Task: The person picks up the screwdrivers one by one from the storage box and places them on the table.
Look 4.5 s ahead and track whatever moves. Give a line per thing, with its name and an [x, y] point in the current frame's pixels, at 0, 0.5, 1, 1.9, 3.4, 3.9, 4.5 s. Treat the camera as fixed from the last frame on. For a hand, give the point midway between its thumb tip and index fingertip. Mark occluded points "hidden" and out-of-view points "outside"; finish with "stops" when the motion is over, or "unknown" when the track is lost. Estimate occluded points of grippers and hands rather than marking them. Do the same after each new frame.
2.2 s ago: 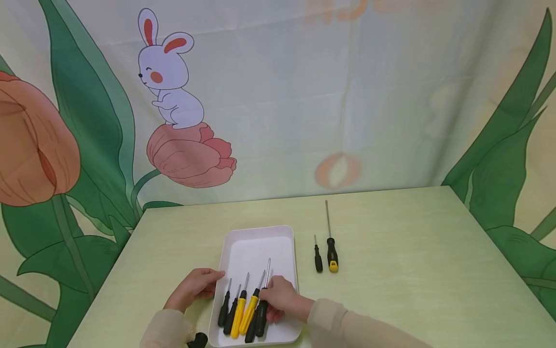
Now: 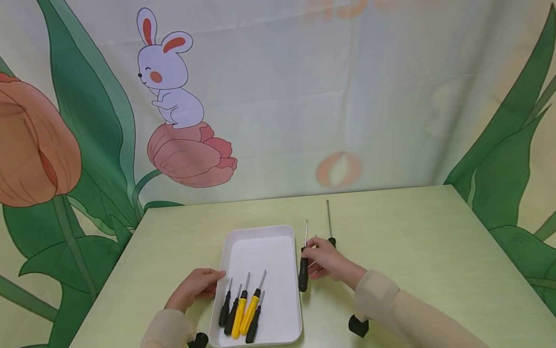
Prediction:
medium black-handled screwdriver: [304, 263] [318, 251] [332, 244] [347, 244] [347, 252] stops
right hand: [295, 244] [307, 232] [320, 227] [332, 229] [332, 236] stops

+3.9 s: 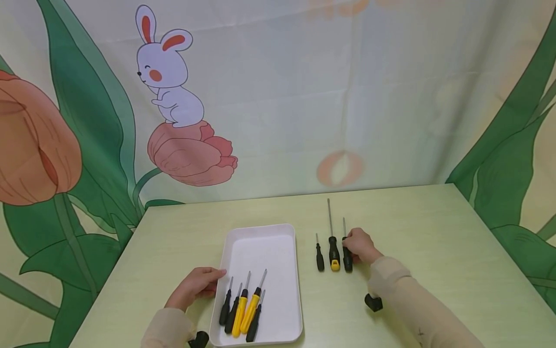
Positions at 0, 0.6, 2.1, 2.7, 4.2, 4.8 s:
right hand: [332, 234] [331, 235] [331, 229] [321, 231] [287, 259] [273, 270]

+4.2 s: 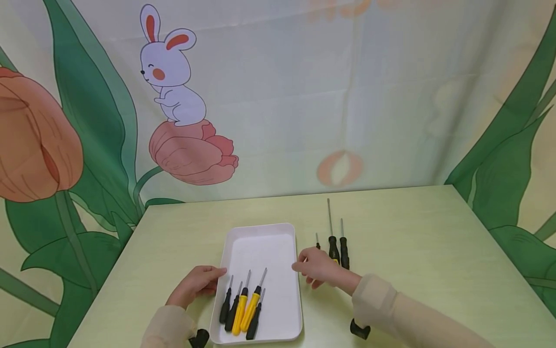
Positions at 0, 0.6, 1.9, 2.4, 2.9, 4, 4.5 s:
right hand: [288, 258] [273, 269] [263, 287] [261, 288] [258, 290] [253, 299] [252, 303]

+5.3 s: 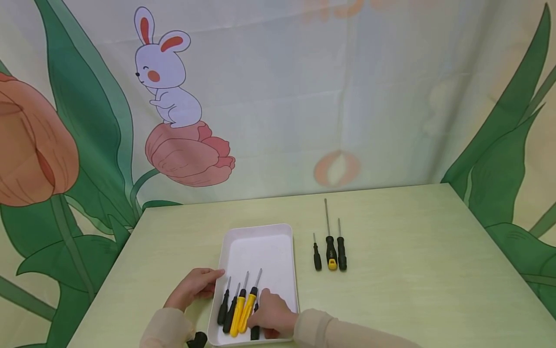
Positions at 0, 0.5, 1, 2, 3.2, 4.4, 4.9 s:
small black-handled screwdriver: [255, 319] [258, 318] [261, 316] [267, 307] [295, 273] [330, 252] [341, 247]
right hand: [251, 301] [252, 299] [254, 298] [260, 290] [285, 259] [316, 241] [326, 236]

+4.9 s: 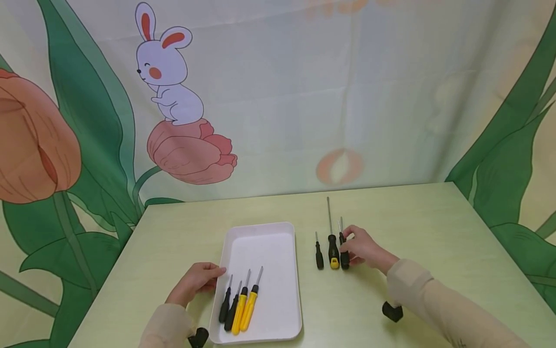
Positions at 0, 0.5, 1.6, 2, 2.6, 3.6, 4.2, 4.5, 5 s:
small black-handled screwdriver: [343, 246] [352, 244] [356, 250] stops
right hand: [328, 235] [337, 235] [339, 239] [339, 240] [338, 241] [344, 238] [338, 234] [331, 235] [319, 242]

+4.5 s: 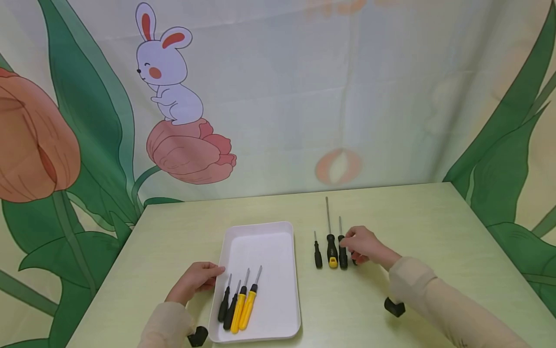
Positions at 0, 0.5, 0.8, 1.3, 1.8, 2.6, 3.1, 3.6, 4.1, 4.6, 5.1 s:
right hand: [329, 235] [318, 242] [311, 245] [298, 252] [286, 258] [269, 270] [263, 279] [261, 280] [258, 281] [256, 280] [253, 280]

